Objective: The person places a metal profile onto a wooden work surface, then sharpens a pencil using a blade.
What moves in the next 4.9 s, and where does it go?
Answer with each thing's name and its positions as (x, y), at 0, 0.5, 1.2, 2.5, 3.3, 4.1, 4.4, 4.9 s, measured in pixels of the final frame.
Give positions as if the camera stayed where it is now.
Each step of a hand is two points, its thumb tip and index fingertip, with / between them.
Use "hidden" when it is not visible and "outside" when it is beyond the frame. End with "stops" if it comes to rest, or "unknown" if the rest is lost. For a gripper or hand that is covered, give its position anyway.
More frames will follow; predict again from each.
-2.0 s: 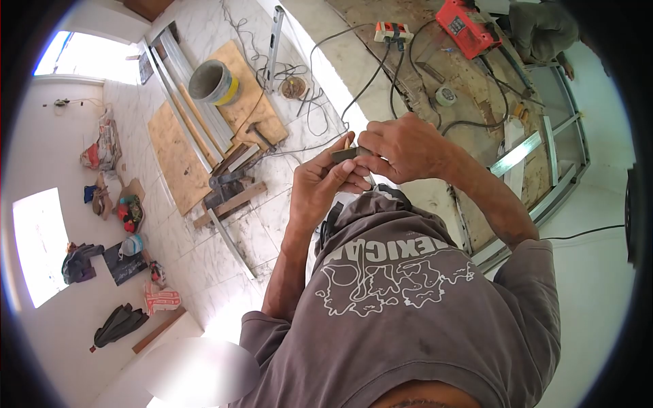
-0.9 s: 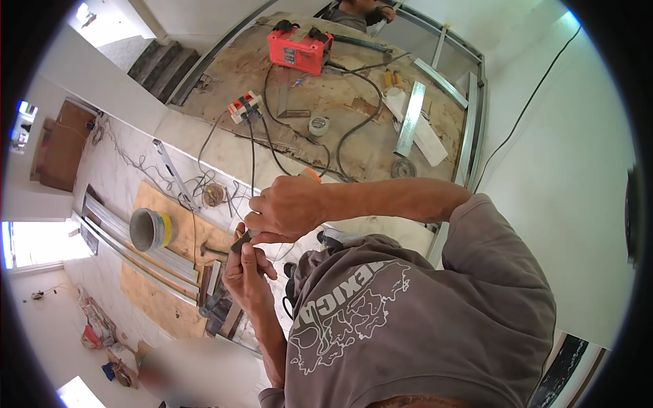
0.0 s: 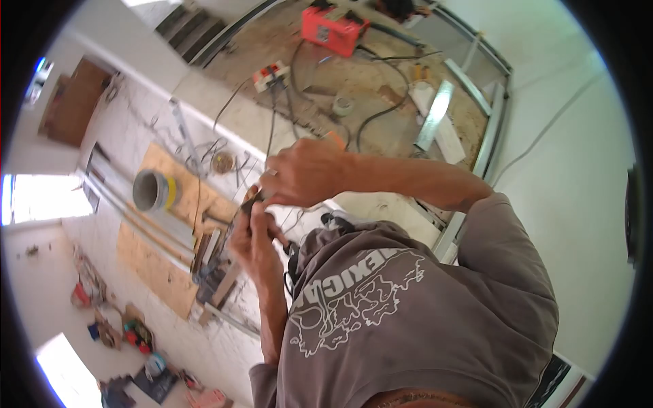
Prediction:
utility knife with dark blade and orange handle: (254, 201) (263, 203) (262, 205) (264, 218) (259, 215) (254, 211) (254, 209) (260, 211)
left hand: (257, 204)/(259, 190) (263, 211)/(262, 192) (261, 215)/(266, 201) (267, 226)/(260, 202) (260, 221)/(260, 203) (254, 218)/(265, 209) (258, 219)/(274, 221) (260, 221)/(255, 199)
right hand: (272, 203)/(280, 180) (277, 208)/(282, 183) (274, 206)/(277, 182) (277, 220)/(285, 198) (272, 217)/(274, 193) (268, 214)/(275, 189) (269, 213)/(277, 190) (273, 214)/(281, 192)

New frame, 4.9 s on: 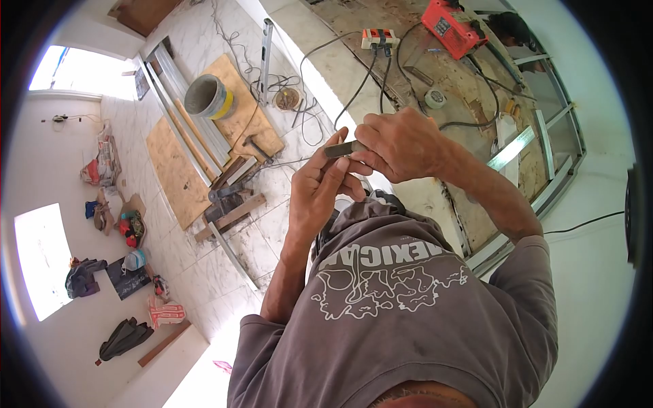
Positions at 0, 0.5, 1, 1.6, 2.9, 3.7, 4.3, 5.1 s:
left hand: (342, 157)/(341, 136) (347, 160)/(345, 136) (352, 159)/(349, 135) (344, 151)/(349, 136) (345, 154)/(352, 132) (352, 159)/(351, 132) (347, 155)/(352, 136) (336, 145)/(346, 132)
right hand: (356, 158)/(372, 141) (361, 159)/(375, 144) (362, 159)/(372, 143) (356, 152)/(363, 134) (359, 154)/(366, 134) (364, 158)/(368, 140) (360, 158)/(368, 139) (349, 149)/(363, 130)

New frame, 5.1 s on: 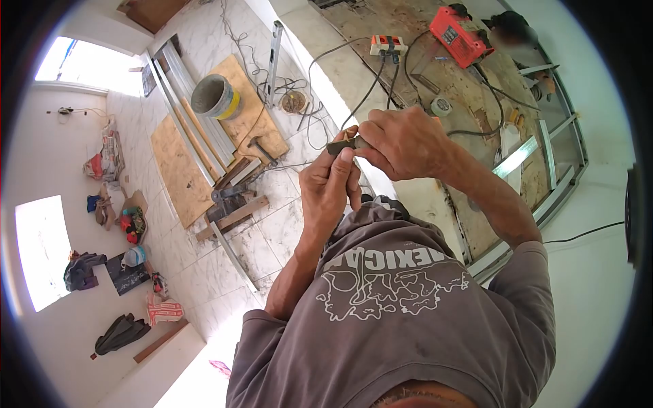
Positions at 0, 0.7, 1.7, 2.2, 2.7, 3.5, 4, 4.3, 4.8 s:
left hand: (346, 150)/(355, 137) (351, 147)/(365, 156) (351, 159)/(359, 132) (355, 160)/(359, 133) (349, 146)/(360, 135) (341, 143)/(358, 158) (340, 150)/(353, 127) (342, 150)/(355, 129) (348, 149)/(358, 127)

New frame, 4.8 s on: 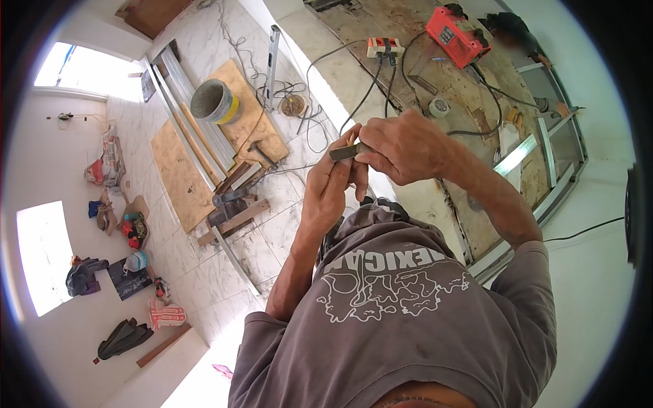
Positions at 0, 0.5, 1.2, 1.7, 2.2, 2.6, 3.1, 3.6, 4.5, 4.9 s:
utility knife with dark blade and orange handle: (348, 151) (348, 141) (345, 153) (348, 151) (370, 127) (345, 152) (367, 124) (348, 154) (344, 153) (342, 154)
left hand: (345, 153)/(355, 131) (343, 154)/(347, 130) (340, 156)/(352, 144) (346, 154)/(354, 148) (340, 154)/(347, 147) (342, 154)/(349, 148) (340, 152)/(345, 145) (346, 155)/(353, 148) stops
right hand: (362, 158)/(368, 140) (360, 146)/(370, 131) (358, 161)/(375, 148) (362, 157)/(378, 144) (380, 138)/(397, 129) (358, 160)/(375, 146) (378, 135)/(392, 128) (361, 160)/(376, 146) (357, 162)/(375, 152) (355, 162)/(371, 151)

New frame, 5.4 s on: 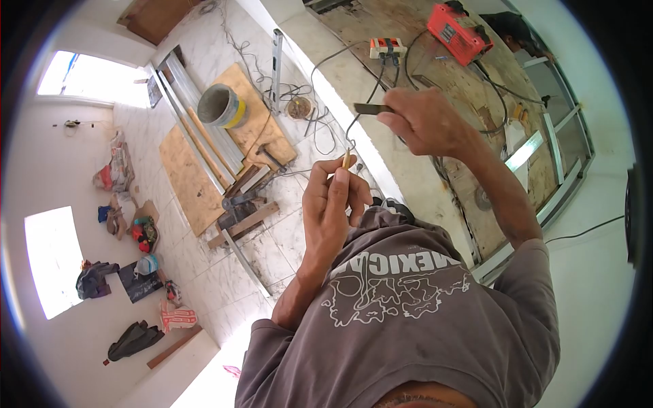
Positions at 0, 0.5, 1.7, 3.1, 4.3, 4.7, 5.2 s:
utility knife with dark blade and orange handle: (373, 109) (346, 159) (354, 145) (354, 144) (350, 151) (352, 148) (383, 84)
short yellow pencil: (345, 162) (346, 150) (345, 154) (353, 138) (351, 165) (352, 160) (345, 167)
left hand: (340, 169)/(354, 163) (339, 161)/(351, 151) (340, 156)/(349, 147) (345, 154)/(358, 151) (338, 162)/(349, 158) (340, 162)/(349, 157) (335, 176)/(346, 162)
right hand: (379, 121)/(395, 113) (359, 168)/(376, 150) (364, 154)/(383, 144) (365, 151)/(378, 133) (361, 158)/(375, 139) (361, 154)/(375, 132) (387, 94)/(401, 88)

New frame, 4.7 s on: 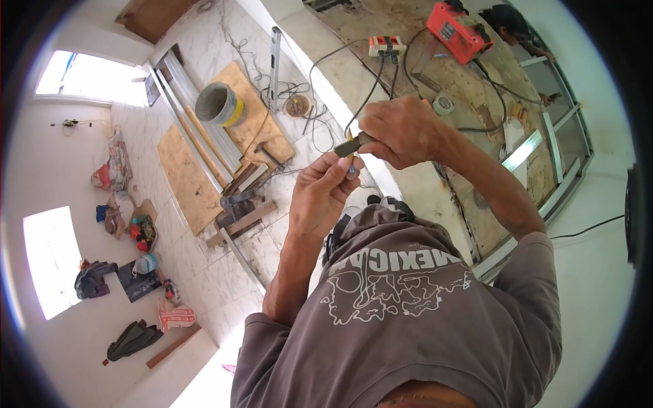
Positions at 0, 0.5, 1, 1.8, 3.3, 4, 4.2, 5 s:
utility knife with dark blade and orange handle: (351, 146) (383, 81) (348, 145) (354, 136) (360, 124) (346, 157) stops
left hand: (339, 160)/(348, 155) (333, 174)/(345, 161) (328, 164)/(337, 141) (335, 168)/(342, 146) (339, 170)/(348, 148) (345, 168)/(348, 148) (344, 168)/(348, 148) (346, 170)/(352, 152)
right hand: (360, 152)/(374, 130) (387, 92)/(400, 85) (358, 155)/(378, 141) (363, 145)/(380, 131) (368, 132)/(385, 119) (359, 165)/(372, 150) stops

